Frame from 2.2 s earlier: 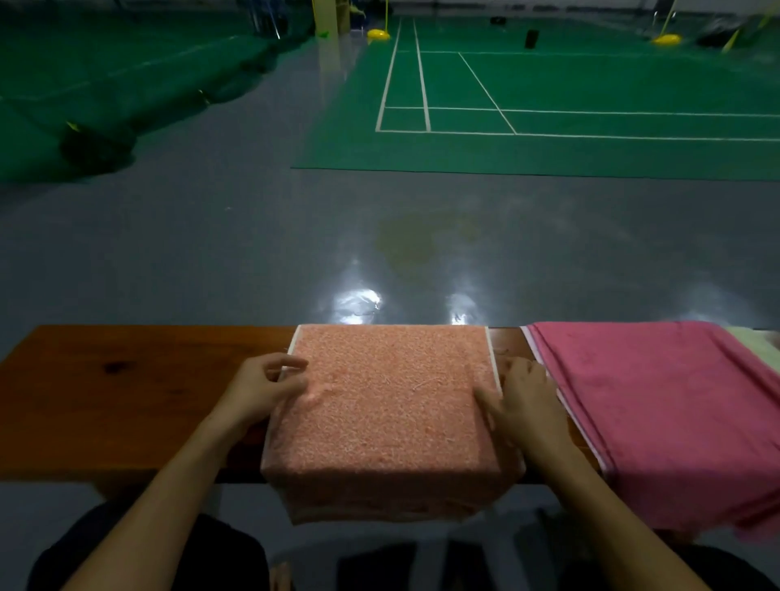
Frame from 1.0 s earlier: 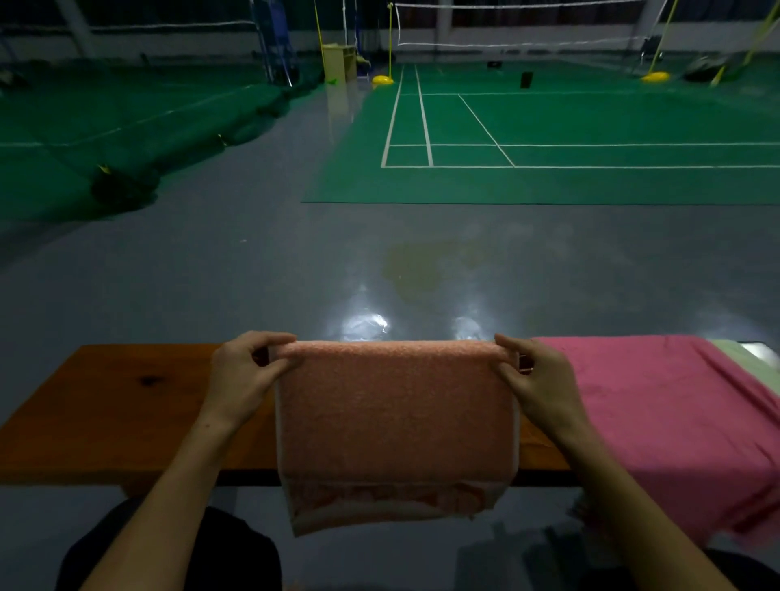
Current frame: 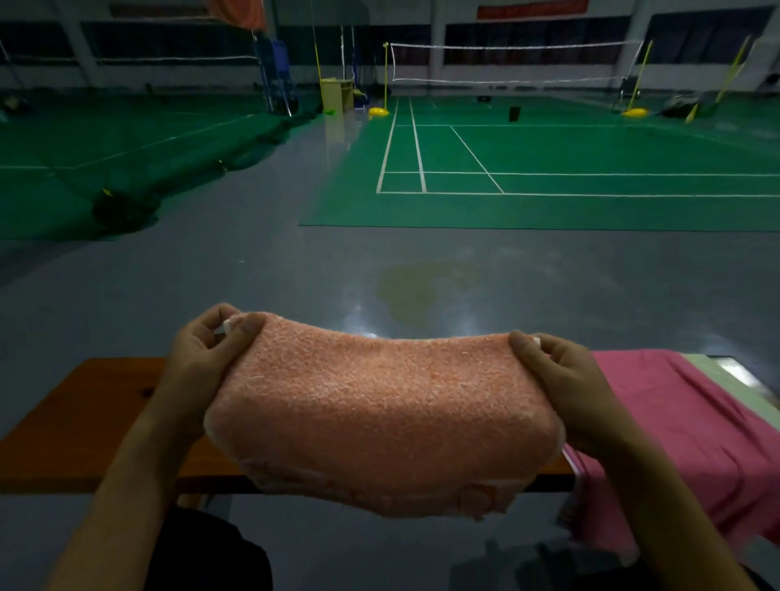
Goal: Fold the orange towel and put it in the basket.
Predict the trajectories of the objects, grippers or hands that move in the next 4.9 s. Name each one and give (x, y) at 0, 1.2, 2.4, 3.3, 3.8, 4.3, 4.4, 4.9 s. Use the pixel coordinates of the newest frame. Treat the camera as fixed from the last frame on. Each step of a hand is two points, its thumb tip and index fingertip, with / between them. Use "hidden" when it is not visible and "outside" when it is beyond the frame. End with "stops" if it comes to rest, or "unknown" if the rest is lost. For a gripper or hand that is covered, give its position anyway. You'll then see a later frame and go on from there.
left hand: (256, 320)/(248, 339) (320, 338)/(315, 345) (371, 419)/(359, 385) (451, 401)/(449, 392) (458, 400)/(463, 393) (419, 373)/(420, 380) (410, 369)/(411, 376) (383, 350)/(379, 364)
right hand: (515, 337)/(506, 364) (464, 333)/(479, 363) (414, 422)/(432, 392) (467, 405)/(477, 396) (456, 407)/(467, 386) (455, 422)/(455, 422) (452, 424)/(453, 426) (430, 398)/(430, 398)

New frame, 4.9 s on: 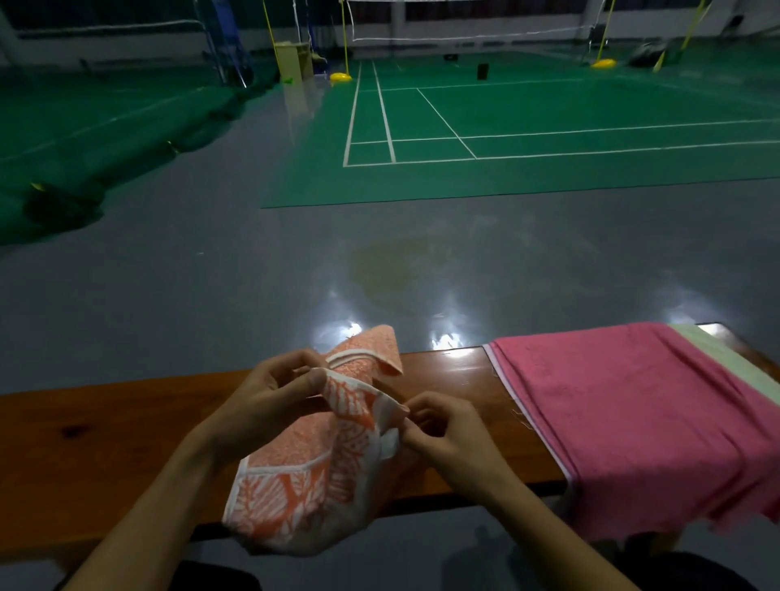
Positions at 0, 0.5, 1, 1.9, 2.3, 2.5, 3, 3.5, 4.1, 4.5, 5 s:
orange towel with leaf pattern: (327, 441) (327, 435) (340, 433) (325, 431) (340, 439) (343, 427) (363, 388) (378, 446) (385, 451) (380, 447) (372, 437)
left hand: (330, 373)/(329, 386) (310, 363)/(305, 374) (320, 357)/(298, 362) (302, 361)/(283, 363) (314, 370)/(293, 369) (316, 338)/(294, 338) (294, 294)/(298, 289) (294, 315)/(294, 314) (331, 340)/(328, 331) (333, 348)/(328, 335) (356, 443)/(354, 427)
right hand: (395, 420)/(396, 419) (366, 384)/(369, 381) (397, 358)/(390, 350) (347, 396)/(343, 387) (394, 363)/(388, 354) (399, 339)/(393, 332) (408, 293)/(411, 292) (421, 322)/(419, 322) (383, 325)/(399, 326) (400, 350)/(403, 335) (369, 467)/(368, 431)

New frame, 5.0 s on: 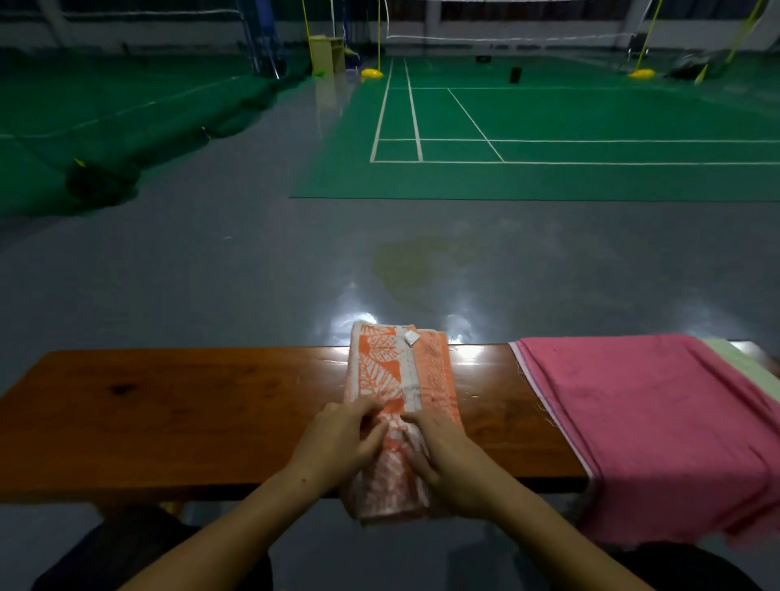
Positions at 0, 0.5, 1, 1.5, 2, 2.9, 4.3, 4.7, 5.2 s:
orange towel with leaf pattern: (402, 417) (399, 402) (401, 406) (401, 401) (397, 403) (386, 414) (380, 420) (382, 419) (383, 413)
left hand: (387, 421)/(384, 407) (383, 418)/(381, 378) (379, 458)/(379, 420) (382, 449)/(377, 415) (381, 443)/(369, 432) (367, 433)/(365, 434) (351, 371)/(347, 373) (334, 358)/(328, 359) (375, 413)/(372, 375)
right hand: (400, 444)/(399, 411) (392, 432)/(401, 384) (431, 457)/(425, 417) (422, 449)/(421, 419) (419, 453)/(419, 433) (429, 446)/(420, 443) (416, 378)/(411, 388) (426, 367)/(439, 377) (376, 419)/(380, 375)

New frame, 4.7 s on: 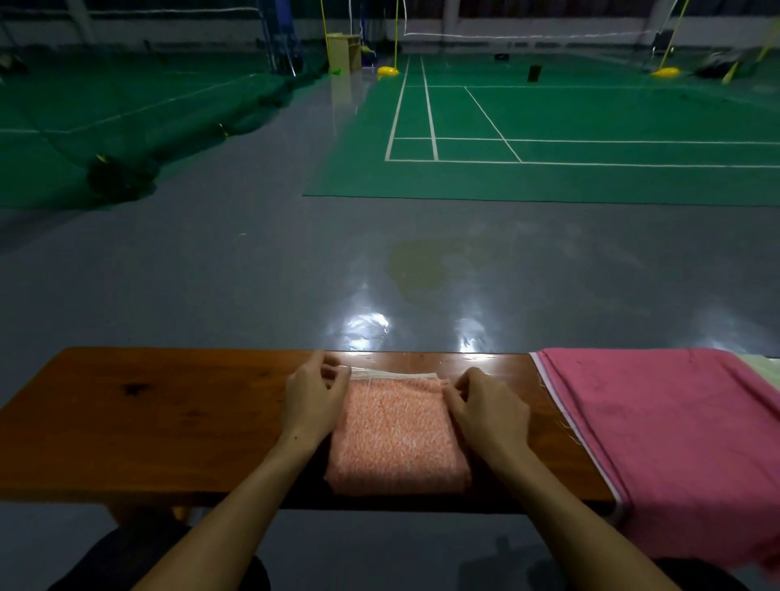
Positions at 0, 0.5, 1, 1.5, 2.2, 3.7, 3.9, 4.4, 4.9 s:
orange towel with leaf pattern: (397, 433) (400, 427) (400, 427) (404, 425) (405, 407) (400, 441) (395, 446) (398, 440) (392, 434)
left hand: (349, 366)/(342, 366) (390, 425)/(387, 385) (386, 416)/(369, 374) (378, 472)/(386, 420) (375, 434)/(375, 406) (393, 431)/(398, 401) (390, 436)/(388, 397) (384, 404)/(355, 370) (384, 390)/(357, 387)
right hand: (444, 378)/(457, 389) (391, 432)/(395, 385) (421, 419)/(432, 382) (423, 484)/(423, 422) (440, 449)/(431, 414) (400, 431)/(398, 396) (401, 435)/(398, 405) (420, 439)/(425, 422) (400, 427)/(415, 414)

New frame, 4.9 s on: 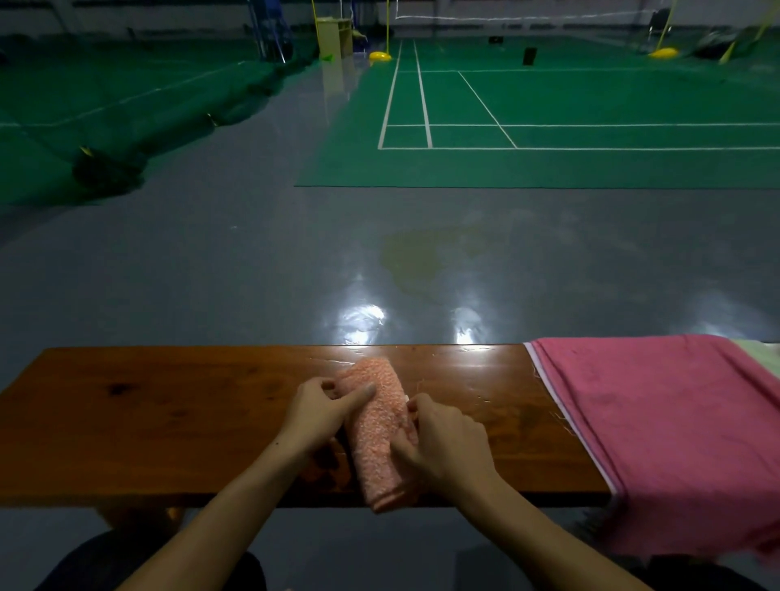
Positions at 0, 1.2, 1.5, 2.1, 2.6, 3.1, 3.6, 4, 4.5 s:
orange towel with leaf pattern: (383, 430) (258, 408) (79, 489) outside outside outside outside outside outside
left hand: (374, 386)/(347, 382) (224, 365)/(206, 356) (26, 450)/(3, 444) outside outside outside outside outside outside
right hand: (391, 423)/(407, 409) (304, 436)/(273, 386) (141, 510)/(96, 464) outside outside outside outside outside outside/(37, 579)

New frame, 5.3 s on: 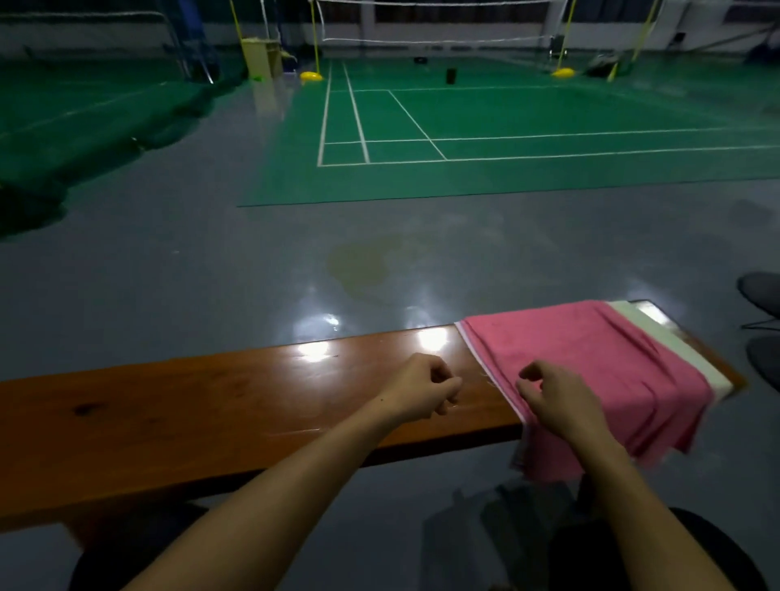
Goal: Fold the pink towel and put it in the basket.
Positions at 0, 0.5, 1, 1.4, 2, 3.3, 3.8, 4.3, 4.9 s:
pink towel: (591, 378) (591, 378) (600, 373) (577, 374) (411, 406) (351, 416) (345, 412) (348, 403) (356, 454)
left hand: (455, 381)/(449, 390) (509, 373)/(491, 384) (502, 339)/(509, 356) (498, 323)/(488, 331) (316, 385)/(326, 358) (251, 379)/(247, 351) (224, 339)/(220, 330) (204, 323)/(204, 329) (227, 349)/(224, 357)
right hand: (517, 387)/(521, 382) (520, 390)/(535, 395) (524, 351)/(531, 362) (503, 349)/(506, 352) (449, 392)/(455, 371) (433, 361)/(434, 333) (443, 334)/(447, 328) (445, 320)/(450, 320) (440, 349)/(439, 337)

